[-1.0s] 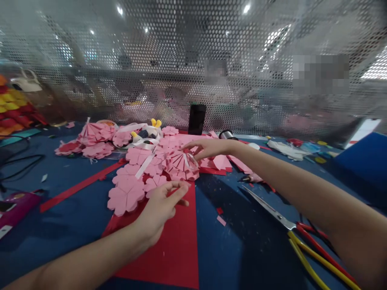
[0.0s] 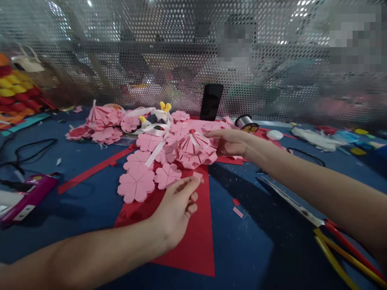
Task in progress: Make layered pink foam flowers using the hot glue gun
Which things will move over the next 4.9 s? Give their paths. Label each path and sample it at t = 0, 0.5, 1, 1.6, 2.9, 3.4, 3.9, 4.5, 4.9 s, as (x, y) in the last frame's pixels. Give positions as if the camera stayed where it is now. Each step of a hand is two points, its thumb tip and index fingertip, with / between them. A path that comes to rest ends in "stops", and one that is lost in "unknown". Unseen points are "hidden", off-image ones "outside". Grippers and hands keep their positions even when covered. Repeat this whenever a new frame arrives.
small pink foam piece: (198, 176) (199, 172) (199, 170) (199, 169) (198, 167) (198, 166) hidden hidden hidden
left hand: (201, 179)/(199, 181) (204, 173)/(202, 176) (204, 170)/(201, 174) (204, 169)/(199, 174) (202, 167)/(197, 174) (202, 166)/(197, 174) (206, 169)/(200, 175) (195, 168)/(193, 172) (191, 163)/(190, 170)
right hand: (203, 137)/(205, 134) (203, 137)/(208, 134) (202, 139)/(206, 134) (203, 139)/(206, 135) (202, 141)/(204, 138) (202, 141)/(203, 138) (203, 142)/(205, 138) (203, 141)/(205, 138) (221, 133)/(222, 132)

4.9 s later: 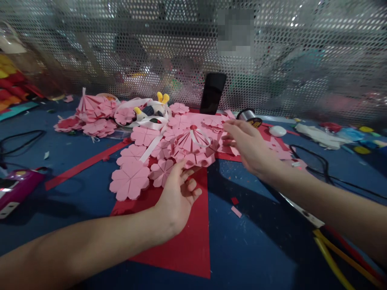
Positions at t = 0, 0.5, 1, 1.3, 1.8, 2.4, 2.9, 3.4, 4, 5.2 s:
left hand: (189, 160)/(188, 167) (190, 159)/(189, 168) (190, 159)/(188, 170) (191, 159)/(188, 169) (190, 160)/(189, 167) (191, 160)/(190, 165) (191, 160)/(192, 166) (192, 159)/(193, 165) (192, 160)/(192, 167) (203, 168)/(193, 172)
right hand: (222, 128)/(223, 127) (203, 167)/(204, 155) (203, 164)/(203, 157) (203, 163)/(203, 158) (204, 162)/(202, 161) (205, 168)/(199, 162) (207, 166)/(201, 168) (209, 171)/(207, 175) (209, 168)/(204, 167) (228, 184)/(228, 185)

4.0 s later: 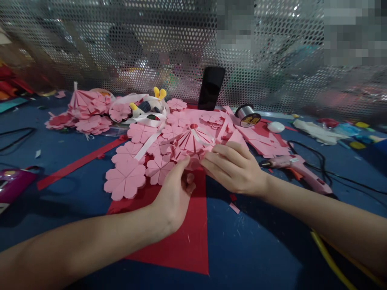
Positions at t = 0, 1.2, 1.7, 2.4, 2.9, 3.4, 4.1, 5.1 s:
pleated pink cone flower with red bead: (193, 143) (194, 150) (191, 144) (191, 142) (195, 150) (195, 153) (194, 148) (204, 159)
left hand: (190, 157)/(190, 164) (201, 165)/(191, 169) (198, 154)/(196, 153) (193, 153)/(191, 153) (198, 161)/(191, 164) (201, 162)/(193, 163) (201, 159)/(191, 163) (202, 177)/(213, 170)
right hand: (207, 165)/(202, 164) (226, 181)/(226, 181) (206, 173)/(209, 185) (231, 214)/(219, 201) (222, 213)/(213, 208) (224, 212)/(223, 213) (215, 230)/(209, 225) (231, 220)/(225, 212)

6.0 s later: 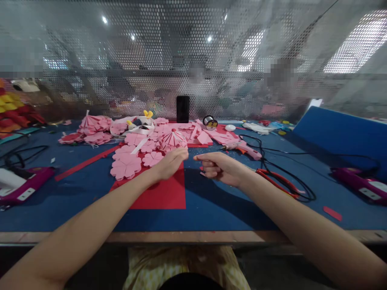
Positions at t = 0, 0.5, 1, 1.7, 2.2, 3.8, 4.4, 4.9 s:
small pink foam flower: (161, 121) (161, 121) (161, 121) (161, 121) (161, 121) (161, 121) (171, 123) (179, 124)
left hand: (187, 153)/(185, 164) (191, 164)/(181, 169) (187, 166)/(179, 171) (192, 166)/(189, 175) (209, 184)/(204, 201) (192, 171)/(192, 173) (190, 163)/(194, 165) (165, 121)/(164, 119)
right hand: (196, 157)/(196, 161) (201, 166)/(196, 170) (245, 121)/(239, 124) (226, 130)/(222, 134) (211, 146)/(207, 153) (167, 125)/(170, 123) unknown

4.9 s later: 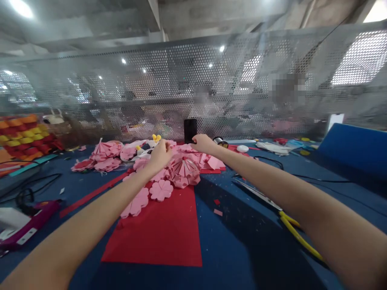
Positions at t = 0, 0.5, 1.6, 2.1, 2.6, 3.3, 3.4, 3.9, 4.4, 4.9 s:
large flat pink foam flower: hidden hidden hidden hidden hidden hidden hidden (172, 133) (240, 193) (240, 190)
medium pink foam flower: hidden hidden hidden (167, 132) (175, 138) hidden hidden hidden hidden hidden
right hand: (188, 144)/(190, 140) (240, 184)/(231, 184) (261, 202)/(248, 198) (258, 202)/(248, 202) (257, 205)/(248, 207) (258, 207)/(247, 206) (259, 208)/(247, 206) (257, 206)/(248, 205) (244, 185)/(241, 190) (247, 185)/(244, 193)

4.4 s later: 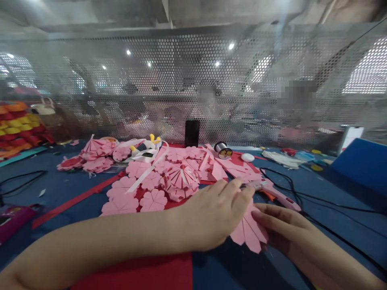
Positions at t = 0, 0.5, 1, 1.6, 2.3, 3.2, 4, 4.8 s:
large flat pink foam flower: (247, 225) (246, 218) (246, 223) (246, 224) (245, 223) (247, 209) (234, 239) (234, 239)
medium pink foam flower: hidden hidden hidden hidden (183, 146) (175, 126) (212, 226) (212, 217)
pink hot glue gun: (270, 189) (270, 189) (270, 189) (270, 189) (270, 189) (270, 189) (270, 189) (273, 177)
left hand: (229, 215)/(254, 192) (185, 155)/(186, 151) (183, 150)/(183, 146) (183, 147)/(183, 143) (184, 148)/(186, 143) (180, 120)/(182, 129) (197, 204)/(220, 209) (199, 205)/(211, 211)
right hand: (252, 213)/(247, 215) (256, 211)/(249, 219) (255, 216)/(252, 224) (254, 214)/(257, 232) (255, 216)/(254, 228) (262, 209)/(259, 215) unknown

